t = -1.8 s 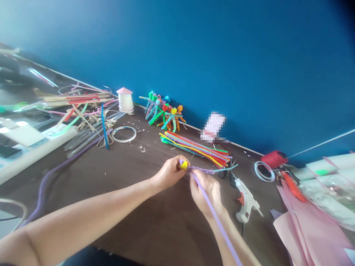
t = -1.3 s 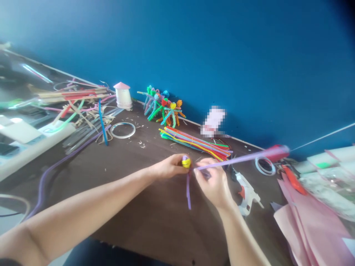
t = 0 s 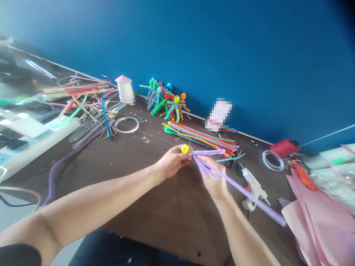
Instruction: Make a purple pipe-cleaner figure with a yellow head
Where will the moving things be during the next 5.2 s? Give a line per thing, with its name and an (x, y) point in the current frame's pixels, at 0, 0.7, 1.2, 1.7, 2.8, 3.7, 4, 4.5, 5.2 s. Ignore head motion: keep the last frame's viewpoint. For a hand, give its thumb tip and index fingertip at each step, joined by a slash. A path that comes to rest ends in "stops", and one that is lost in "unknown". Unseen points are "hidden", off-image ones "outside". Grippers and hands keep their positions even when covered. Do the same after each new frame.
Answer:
purple pipe-cleaner figure with yellow head: (193, 154) (193, 159) (192, 161) (195, 164) (193, 154) (195, 159) (194, 161) (195, 163) (197, 167)
left hand: (194, 155)/(191, 151) (189, 160)/(193, 157) (192, 163)/(196, 158) (196, 167)/(198, 162) (195, 156)/(191, 150) (190, 161)/(195, 159) (190, 163)/(195, 160) (195, 166)/(197, 161) (200, 168)/(201, 165)
right hand: (199, 164)/(195, 158) (197, 165)/(193, 164) (201, 162)/(198, 163) (201, 163)/(201, 166) (200, 162)/(194, 164) (196, 166)/(193, 163) (198, 163)/(196, 164) (199, 160)/(199, 161) (200, 161)/(201, 163)

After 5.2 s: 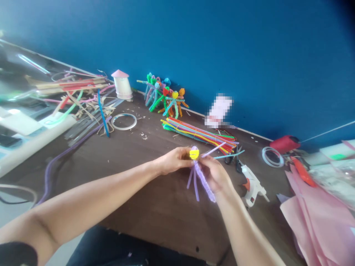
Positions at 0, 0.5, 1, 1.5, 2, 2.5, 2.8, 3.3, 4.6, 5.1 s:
purple pipe-cleaner figure with yellow head: (196, 163) (192, 156) (194, 153) (194, 153) (193, 156) (195, 159) (194, 158) (192, 158) (195, 158) (198, 163)
left hand: (199, 164)/(200, 161) (194, 154)/(195, 153) (194, 155)/(194, 153) (195, 150)/(194, 154) (188, 150)/(191, 150) (191, 162)/(192, 158) (194, 160)/(191, 158) (188, 161)/(190, 154) (190, 164)/(195, 157) (192, 164)/(197, 161)
right hand: (199, 158)/(200, 159) (196, 157)/(195, 156) (198, 156)/(195, 160) (200, 154)/(197, 160) (194, 161)/(193, 161) (198, 159)/(199, 167) (197, 158)/(197, 167) (195, 160)/(195, 168) (197, 161)/(196, 160) (199, 158)/(202, 161)

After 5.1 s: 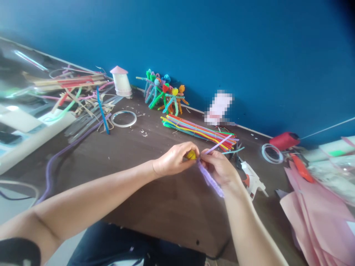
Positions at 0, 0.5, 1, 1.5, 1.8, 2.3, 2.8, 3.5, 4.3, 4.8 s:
purple pipe-cleaner figure with yellow head: (198, 160) (197, 155) (193, 153) (195, 158) (191, 155) (191, 153) (192, 154) (192, 152) (192, 154) (190, 147)
left hand: (193, 160)/(198, 157) (194, 156)/(194, 150) (189, 154)/(190, 148) (193, 161)/(194, 158) (193, 154)/(192, 155) (195, 154)/(191, 154) (196, 154)/(191, 154) (195, 154)/(191, 153) (195, 154)/(193, 150) (192, 150)/(188, 145)
right hand: (200, 155)/(202, 157) (197, 156)/(199, 158) (196, 156)/(194, 154) (198, 159)/(195, 160) (196, 157)/(193, 159) (196, 156)/(193, 156) (197, 158)/(195, 159) (197, 158)/(195, 157) (198, 157)/(193, 159) (191, 160)/(189, 151)

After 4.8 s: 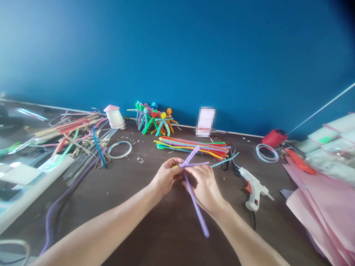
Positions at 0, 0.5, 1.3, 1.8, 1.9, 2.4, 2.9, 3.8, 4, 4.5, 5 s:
purple pipe-cleaner figure with yellow head: (184, 166) (188, 166) (191, 171) (191, 171) (191, 171) (186, 168) (186, 167) (189, 184) (189, 186) (188, 180) (188, 177)
left hand: (186, 168)/(182, 163) (188, 170)/(188, 164) (189, 171)/(192, 170) (190, 169)/(190, 168) (191, 173)/(190, 169) (187, 167)/(184, 165) (185, 165)/(182, 163) (191, 187)/(190, 178) (191, 189)/(191, 184) (191, 182)/(189, 178) (192, 176)/(188, 171)
right hand: (187, 178)/(183, 170) (192, 170)/(191, 169) (196, 171)/(193, 174) (196, 171)/(194, 172) (196, 171)/(195, 172) (194, 172)/(188, 170) (192, 173)/(188, 170) (191, 181)/(193, 181) (193, 179)/(192, 180) (194, 179)/(188, 172) (193, 171)/(193, 169)

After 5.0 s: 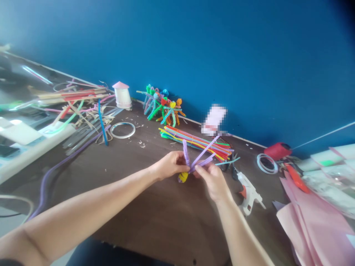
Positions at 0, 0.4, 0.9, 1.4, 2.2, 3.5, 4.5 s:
purple pipe-cleaner figure with yellow head: (189, 171) (190, 172) (191, 171) (193, 168) (188, 161) stops
left hand: (194, 170)/(190, 164) (193, 173)/(189, 167) (191, 169)/(192, 163) (194, 170)/(192, 169) (191, 160)/(188, 164) (191, 163)/(190, 164) (190, 160)/(188, 162)
right hand: (196, 166)/(195, 164) (192, 174)/(192, 175) (193, 173)/(194, 171) (195, 169)/(195, 168) (195, 166)/(195, 169) (195, 168)/(191, 165) (195, 165)/(193, 165)

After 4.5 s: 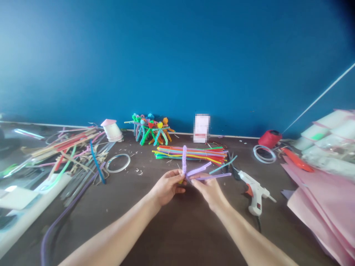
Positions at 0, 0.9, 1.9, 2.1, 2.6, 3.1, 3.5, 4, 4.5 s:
purple pipe-cleaner figure with yellow head: (186, 176) (190, 182) (190, 177) (189, 178) (190, 177) (190, 178) (190, 177) (189, 182) (189, 181)
left hand: (186, 175)/(185, 177) (191, 183)/(189, 183) (192, 180)/(191, 181) (190, 180)/(190, 181) (191, 179)/(190, 181) (191, 179)/(191, 181) (191, 179)/(191, 180) (190, 183)/(190, 185) (191, 184)/(191, 183)

